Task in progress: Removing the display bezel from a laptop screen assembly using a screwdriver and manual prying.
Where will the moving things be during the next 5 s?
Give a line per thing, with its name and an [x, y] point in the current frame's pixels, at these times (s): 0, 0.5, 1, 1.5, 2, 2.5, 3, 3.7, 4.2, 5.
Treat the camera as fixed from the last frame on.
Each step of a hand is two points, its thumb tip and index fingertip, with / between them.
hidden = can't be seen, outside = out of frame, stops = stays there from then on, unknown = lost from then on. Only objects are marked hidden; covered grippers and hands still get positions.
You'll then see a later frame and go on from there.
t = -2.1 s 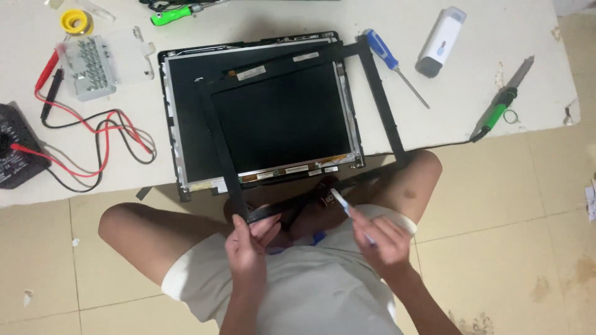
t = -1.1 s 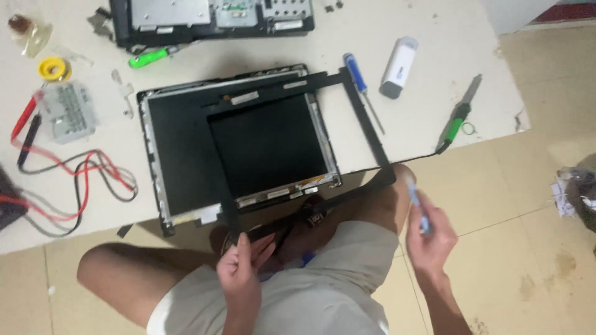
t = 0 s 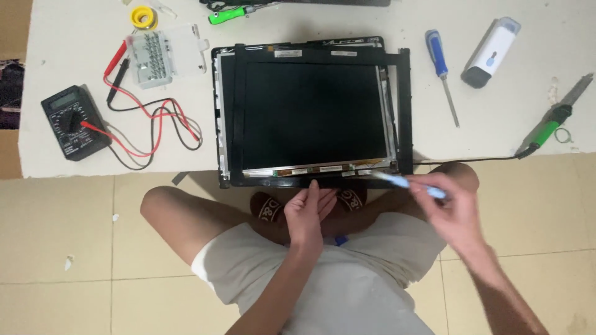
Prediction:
black plastic display bezel: [320, 117] [325, 119] [331, 121] [329, 122] [321, 132] [314, 121] [329, 116] [344, 112] [334, 112] [317, 124]
light blue toothbrush: [406, 182] [382, 187] [386, 196] [407, 189] [502, 140] [444, 178] [463, 179] [512, 122] [508, 125] [485, 116]
left hand: [314, 181]/[327, 187] [319, 185]/[331, 193] [325, 186]/[334, 196] [321, 189]/[333, 195] [312, 195]/[326, 205] [328, 193]/[332, 192] [396, 179]/[403, 191] [375, 189]/[376, 206] [356, 190]/[359, 210] [339, 199]/[342, 210]
right hand: [414, 189]/[410, 181] [382, 196]/[378, 189] [385, 201]/[381, 195] [405, 197]/[401, 189] [499, 153]/[496, 145] [440, 185]/[433, 176] [449, 183]/[451, 173] [489, 123]/[483, 123] [488, 128]/[483, 132] [468, 126]/[464, 125]

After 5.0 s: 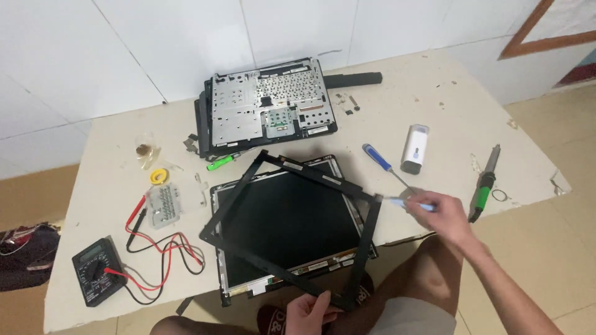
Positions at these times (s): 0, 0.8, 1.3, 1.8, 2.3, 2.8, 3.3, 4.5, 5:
black plastic display bezel: [293, 227] [291, 241] [305, 253] [318, 265] [278, 220] [284, 218] [277, 218] [276, 234] [278, 232]
light blue toothbrush: [406, 203] [304, 174] [359, 169] [476, 155] [481, 116] stops
white rectangular cleaning brush: [415, 149] [415, 149] [415, 149] [419, 154] [394, 170] [355, 241] [362, 182] [326, 146] [338, 139]
left hand: [325, 294]/[330, 305] [298, 334]/[302, 326] unknown
right hand: [409, 208]/[407, 208] [314, 174]/[312, 173] [357, 174]/[359, 162] [412, 144]/[440, 154] [384, 179]/[395, 153] [358, 252]/[365, 242] [352, 192]/[374, 184] [322, 149]/[325, 141] [336, 145]/[340, 129]

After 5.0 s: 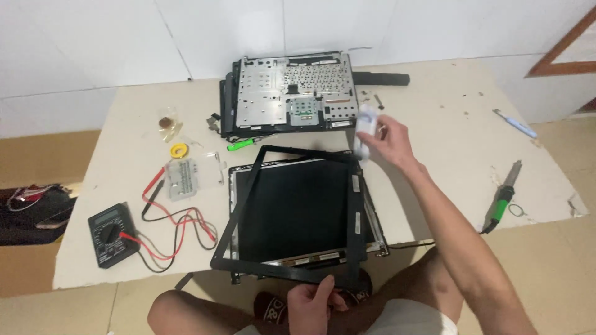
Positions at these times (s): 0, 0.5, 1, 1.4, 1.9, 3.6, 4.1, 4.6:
black plastic display bezel: [296, 216] [310, 212] [320, 203] [311, 192] [310, 190] hidden [307, 212] [319, 193]
white rectangular cleaning brush: [365, 132] [375, 137] [401, 134] [384, 183] [416, 201] [367, 119] [377, 139] [393, 240]
left hand: [328, 278]/[335, 290] [334, 276]/[340, 302] [340, 268]/[348, 290] [340, 256]/[348, 280] [351, 243]/[362, 272] unknown
right hand: [363, 138]/[368, 122] [373, 142]/[377, 139] [399, 139]/[404, 127] [379, 193]/[383, 181] [408, 204]/[425, 210] [362, 129]/[365, 121] [375, 142]/[379, 134] [391, 250]/[398, 231]

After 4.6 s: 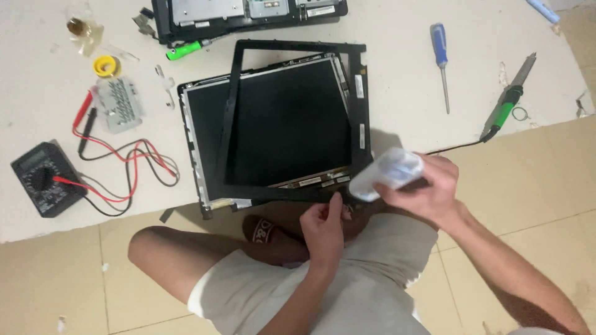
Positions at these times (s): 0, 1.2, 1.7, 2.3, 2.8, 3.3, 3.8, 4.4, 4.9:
black plastic display bezel: [293, 123] [289, 129] [267, 151] [253, 151] [257, 150] [256, 163] [278, 156] [253, 117] [258, 127]
white rectangular cleaning brush: [385, 175] [377, 126] [385, 171] [347, 138] [341, 190] [326, 38] [413, 68] [390, 115] [414, 134]
left hand: [335, 197]/[346, 218] [329, 194]/[337, 221] [314, 222]/[319, 239] [302, 219]/[310, 248] [304, 222]/[310, 248] [308, 228]/[313, 258] [232, 245]/[235, 238] [298, 197]/[289, 182] [305, 191]/[285, 169]
right hand: [381, 183]/[389, 161] [374, 140]/[381, 125] [385, 180]/[405, 152] [346, 142]/[350, 123] [343, 187]/[342, 164] [322, 44]/[330, 27] [405, 74]/[412, 60] [387, 122]/[395, 112] [412, 143]/[421, 135]

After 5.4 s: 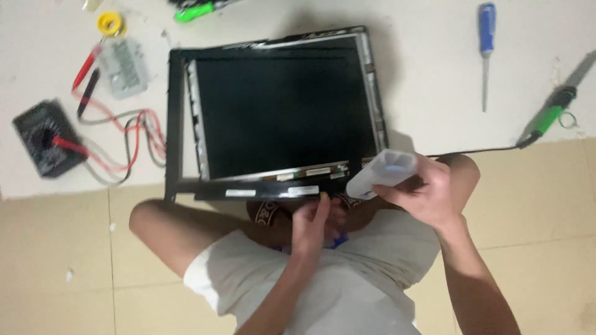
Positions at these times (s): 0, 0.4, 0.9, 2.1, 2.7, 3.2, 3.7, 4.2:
black plastic display bezel: [266, 121] [273, 132] [270, 143] [269, 146] [277, 147] [278, 146] [268, 144] [270, 142]
white rectangular cleaning brush: [380, 174] [364, 185] [390, 155] [387, 75] [378, 50] [385, 70] [381, 83] [381, 82]
left hand: [324, 199]/[337, 213] [321, 191]/[339, 212] [329, 202]/[339, 222] [326, 206]/[334, 229] [329, 204]/[339, 229] [333, 205]/[341, 225] [331, 204]/[342, 223] [326, 204]/[339, 215]
right hand: [379, 189]/[391, 167] [357, 197]/[373, 175] [375, 163]/[400, 155] [385, 89]/[390, 72] [375, 63]/[380, 48] [382, 83]/[389, 72] [383, 93]/[388, 81] [379, 99]/[387, 78]

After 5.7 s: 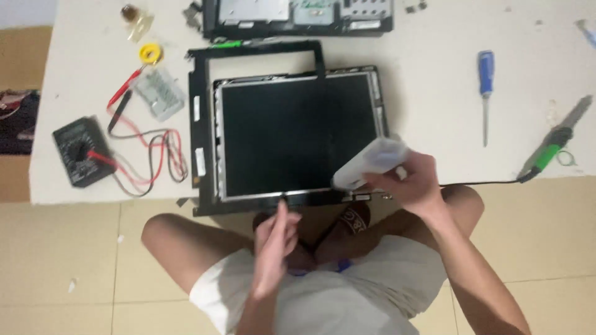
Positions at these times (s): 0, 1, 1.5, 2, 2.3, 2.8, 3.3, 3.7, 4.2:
black plastic display bezel: [265, 128] [269, 148] [276, 180] [297, 208] [248, 145] [238, 143] [257, 151] [258, 156] [263, 164]
white rectangular cleaning brush: [369, 165] [338, 54] [345, 121] [412, 72] [403, 128] [360, 127] [359, 184] [353, 94] [348, 44]
left hand: [279, 214]/[293, 229] [298, 211]/[313, 232] [302, 244]/[309, 270] [226, 258]/[222, 264] [178, 186]/[182, 200] [319, 177]/[297, 163] [315, 217]/[303, 201] [305, 219]/[298, 201] [311, 225]/[301, 204]
right hand: [368, 180]/[371, 163] [335, 61]/[351, 57] [344, 123]/[343, 114] [408, 68]/[425, 70] [397, 133]/[412, 131] [357, 133]/[375, 134] [351, 196]/[372, 193] [352, 106]/[359, 90] [344, 53]/[356, 35]

